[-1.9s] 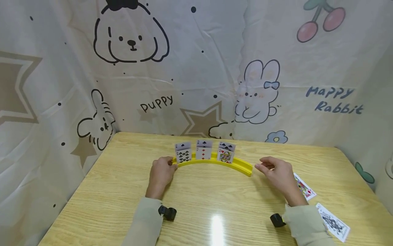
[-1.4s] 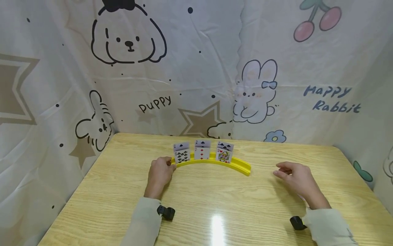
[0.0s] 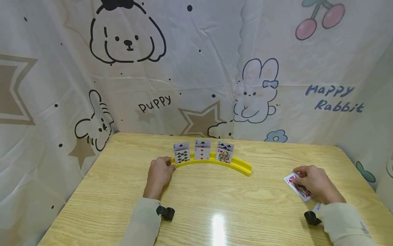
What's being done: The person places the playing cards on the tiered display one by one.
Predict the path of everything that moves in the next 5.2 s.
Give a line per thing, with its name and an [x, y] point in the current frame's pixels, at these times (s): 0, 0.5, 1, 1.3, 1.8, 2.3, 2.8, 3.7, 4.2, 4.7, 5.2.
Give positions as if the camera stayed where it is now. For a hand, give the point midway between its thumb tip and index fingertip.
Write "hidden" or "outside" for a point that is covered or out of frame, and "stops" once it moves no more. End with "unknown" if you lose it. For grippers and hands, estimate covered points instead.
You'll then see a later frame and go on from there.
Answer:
jack of diamonds playing card: [300, 187] [300, 187] [296, 192] [293, 190] [285, 183] [276, 171] [267, 163] [253, 155] [249, 154] [247, 154] [246, 156]
right hand: [289, 173] [290, 174] [289, 178] [288, 176] [284, 170] [279, 162] [273, 156] [260, 150] [255, 150] [253, 150] [252, 153]

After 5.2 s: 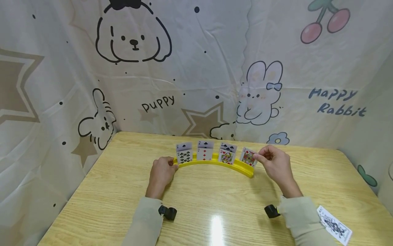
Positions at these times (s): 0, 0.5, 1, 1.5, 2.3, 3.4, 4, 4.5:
black-and-white joker playing card: [334, 225] [334, 225] [334, 225] [334, 225] [334, 225] [335, 232] [334, 235] [327, 226]
right hand: [255, 154] [254, 156] [264, 164] [281, 178] [305, 196] [312, 206] [314, 206] [311, 197]

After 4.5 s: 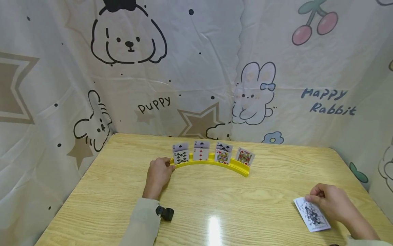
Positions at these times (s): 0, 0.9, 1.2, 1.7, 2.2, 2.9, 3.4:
black-and-white joker playing card: [312, 214] [283, 182] [276, 177] [265, 168] [254, 164] [243, 160] [240, 159]
right hand: [305, 194] [290, 173] [283, 170] [273, 165] [264, 163] [253, 160] [251, 160]

